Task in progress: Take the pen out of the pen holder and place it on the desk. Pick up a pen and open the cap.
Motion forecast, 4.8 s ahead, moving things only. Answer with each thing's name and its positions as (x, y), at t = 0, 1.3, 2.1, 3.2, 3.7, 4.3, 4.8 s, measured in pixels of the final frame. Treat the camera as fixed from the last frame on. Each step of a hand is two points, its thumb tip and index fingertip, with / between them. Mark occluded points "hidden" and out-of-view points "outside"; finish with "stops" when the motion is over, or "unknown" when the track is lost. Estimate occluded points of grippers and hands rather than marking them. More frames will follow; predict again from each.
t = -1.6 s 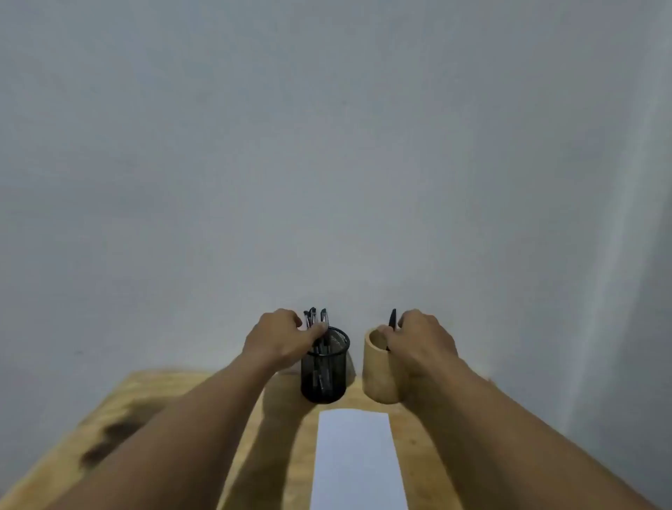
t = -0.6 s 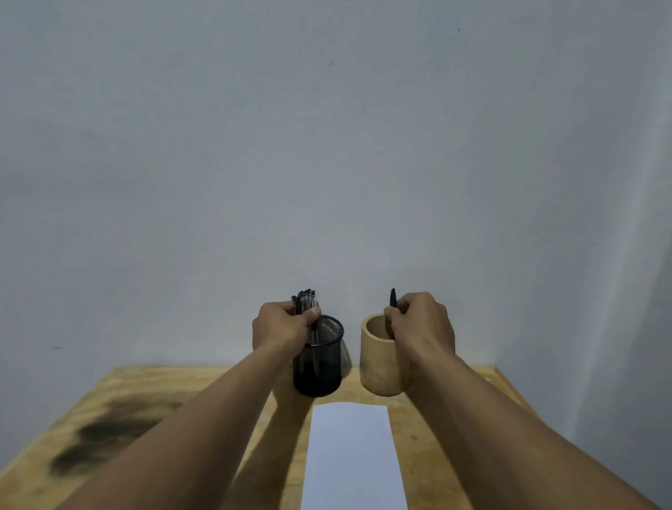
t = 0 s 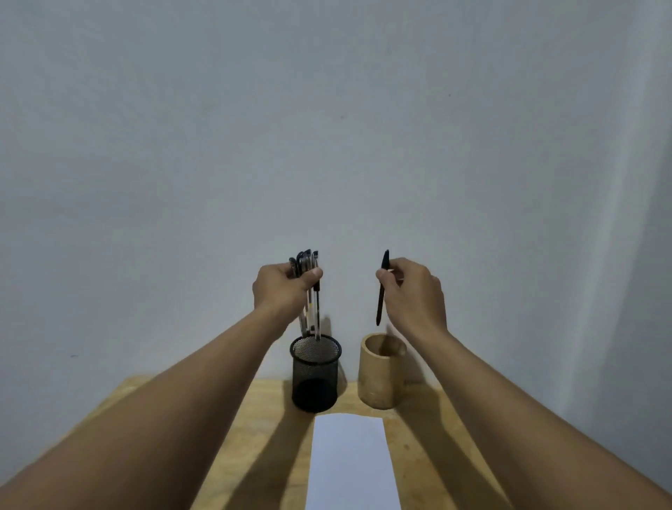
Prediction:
black pen: (382, 288) (217, 503) (233, 470) (357, 367) (377, 377) (369, 438) (376, 444)
bunch of clear pens: (310, 292) outside outside outside stops
black pen cap: (385, 260) (217, 456) (227, 447) (307, 367) (297, 374) (301, 418) (312, 426)
left hand: (320, 268)/(314, 274) (202, 462)/(176, 423) (220, 438)/(235, 431) (300, 370)/(303, 372) (290, 380)/(293, 394) (287, 417)/(289, 418) (296, 416)/(297, 404)
right hand: (385, 266)/(381, 272) (206, 474)/(223, 473) (240, 463)/(242, 465) (324, 369)/(321, 372) (344, 379)/(343, 380) (349, 430)/(336, 437) (357, 433)/(342, 435)

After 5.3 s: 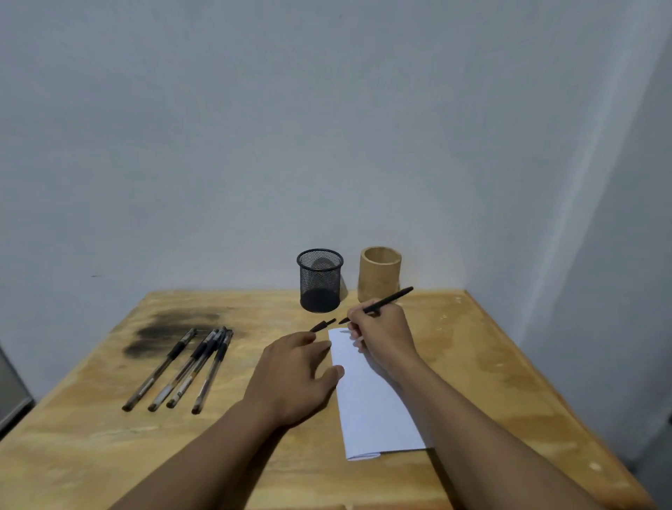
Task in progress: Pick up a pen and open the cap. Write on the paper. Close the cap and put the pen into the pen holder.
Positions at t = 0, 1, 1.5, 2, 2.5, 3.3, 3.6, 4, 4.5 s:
black pen: (377, 305) (369, 313) (373, 312) (379, 309) (388, 297) (409, 284) (404, 284) (400, 281) (384, 281)
black pen cap: (322, 325) (322, 325) (322, 325) (322, 325) (326, 325) (348, 298) (357, 290) (357, 283) (364, 268)
left hand: (340, 364)/(332, 344) (338, 366)/(330, 336) (337, 366)/(330, 336) (338, 365)/(330, 334) (315, 318)/(312, 314) (335, 297)/(342, 296) (346, 290)/(352, 290) (347, 283)/(353, 283) (359, 259)/(361, 256)
right hand: (352, 311)/(346, 320) (346, 320)/(348, 326) (350, 322)/(352, 328) (355, 314)/(358, 320) (368, 301)/(364, 304) (382, 285)/(382, 285) (374, 285)/(375, 284) (368, 280)/(367, 279) (386, 287)/(380, 284)

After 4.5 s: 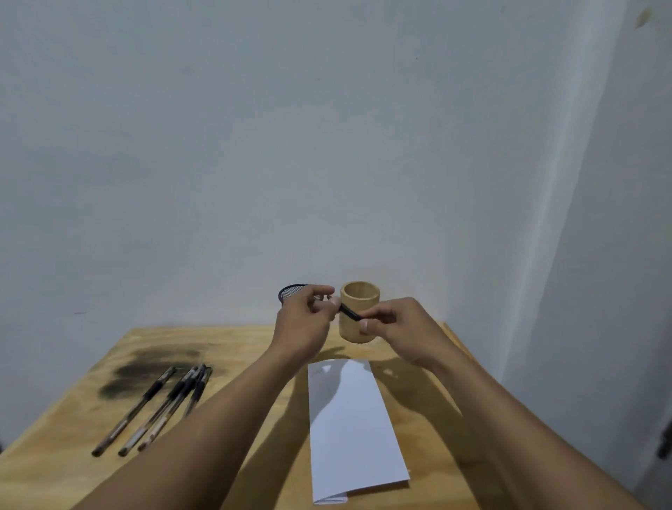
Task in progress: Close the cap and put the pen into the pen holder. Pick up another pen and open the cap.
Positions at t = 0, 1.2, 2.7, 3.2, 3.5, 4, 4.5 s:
black pen: (358, 318) (347, 284) stops
black pen cap: (338, 305) (344, 275) stops
clear pen with black grip: (193, 401) (193, 401) (204, 403) (311, 329) (347, 327) (352, 326) (348, 361)
clear pen cap: hidden hidden hidden (275, 352) (304, 340) (291, 339) (297, 360)
left hand: (334, 297)/(336, 294) (367, 314)/(342, 293) (191, 412)/(198, 406) (271, 357)/(279, 355) (298, 344)/(304, 339) (278, 334)/(286, 349) (289, 353)/(290, 355)
right hand: (360, 323)/(354, 321) (376, 269)/(373, 263) (216, 391)/(209, 385) (293, 341)/(292, 342) (316, 327)/(315, 336) (328, 326)/(327, 334) (329, 359)/(322, 364)

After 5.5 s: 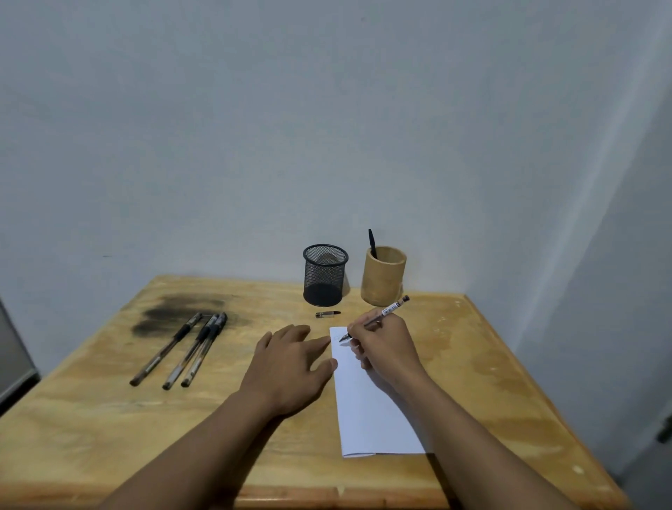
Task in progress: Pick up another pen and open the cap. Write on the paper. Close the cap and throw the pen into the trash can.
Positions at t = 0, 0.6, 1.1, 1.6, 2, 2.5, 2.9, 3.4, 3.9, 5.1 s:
clear pen with black grip: (375, 319) (371, 323) (375, 324) (382, 322) (394, 311) (392, 300) (404, 290) (409, 284) (403, 285) (489, 302)
clear pen cap: (328, 313) (328, 313) (328, 313) (328, 313) (328, 313) (331, 315) (357, 290) (366, 287) (363, 285) (451, 289)
left hand: (333, 355)/(330, 330) (330, 356)/(328, 329) (332, 356)/(329, 328) (332, 356)/(330, 329) (327, 345)/(328, 332) (320, 311)/(324, 313) (343, 290)/(349, 292) (358, 285)/(364, 286) (352, 279)/(359, 280) (442, 285)/(443, 282)
right hand: (353, 325)/(350, 332) (347, 326)/(352, 337) (353, 328)/(356, 336) (362, 327)/(362, 338) (371, 310)/(370, 319) (376, 296)/(372, 298) (385, 287)/(383, 287) (391, 279)/(388, 280) (383, 280)/(379, 282) (491, 303)/(488, 302)

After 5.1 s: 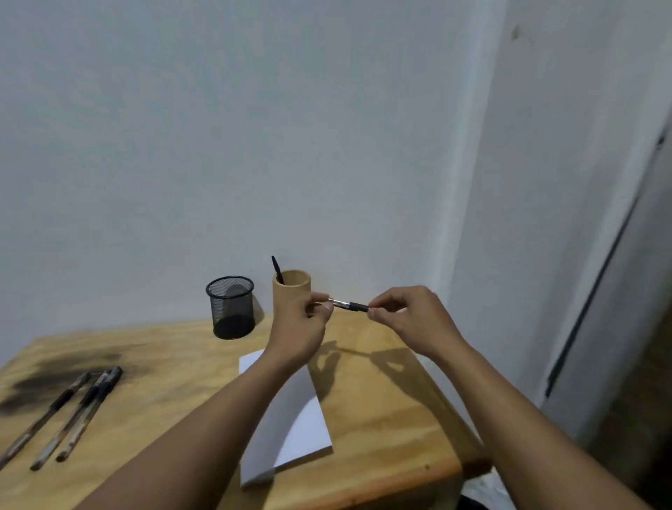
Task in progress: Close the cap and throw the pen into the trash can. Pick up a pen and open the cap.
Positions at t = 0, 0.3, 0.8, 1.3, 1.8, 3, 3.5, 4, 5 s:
clear pen with black grip: (370, 309) (444, 341) (487, 439) outside hidden hidden hidden hidden hidden
clear pen cap: (339, 303) (414, 330) (460, 421) (468, 497) hidden hidden hidden hidden hidden
clear pen with black grip: (90, 413) hidden hidden hidden hidden hidden hidden (84, 419) (218, 311)
left hand: (329, 300)/(332, 297) (413, 358)/(399, 350) (436, 380)/(414, 357) (440, 387)/(416, 351) (439, 387)/(414, 349) (308, 316)/(286, 316) (94, 378)/(80, 382) (66, 438)/(61, 424) (175, 338)/(178, 337)
right hand: (371, 310)/(369, 309) (446, 343)/(445, 342) (485, 442)/(485, 441) outside outside/(488, 506) (353, 318)/(365, 304) (167, 355)/(179, 343) (104, 400)/(88, 392) (209, 321)/(206, 320)

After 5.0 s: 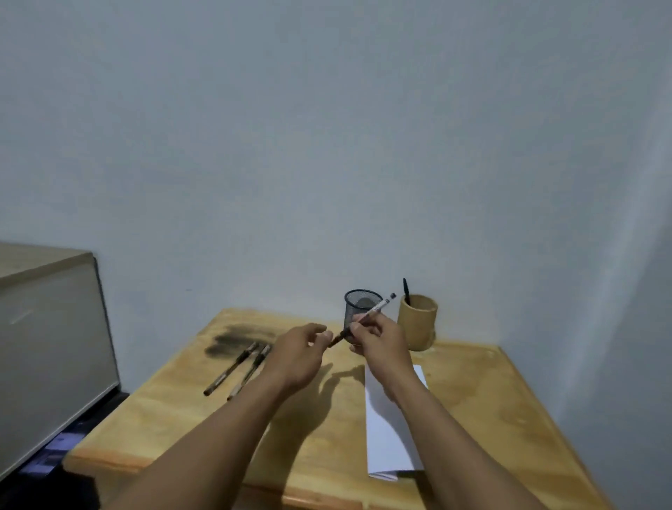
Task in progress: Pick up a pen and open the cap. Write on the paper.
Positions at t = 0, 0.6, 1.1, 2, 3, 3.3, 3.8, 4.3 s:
clear pen with black grip: (363, 319) (423, 330) (420, 341) (410, 364) (406, 366) (407, 366) (409, 370) (414, 368)
clear pen cap: (335, 341) (386, 333) (358, 352) (359, 359) stops
left hand: (330, 332)/(328, 332) (378, 330)/(381, 340) (353, 344)/(354, 345) (365, 374)/(359, 367) (373, 407)/(368, 375) stops
right hand: (354, 325)/(352, 323) (401, 327)/(399, 331) (402, 337)/(397, 348) (392, 360)/(385, 364) (383, 369)/(384, 375) (383, 367)/(385, 377) (387, 372)/(388, 382) (393, 371)/(393, 381)

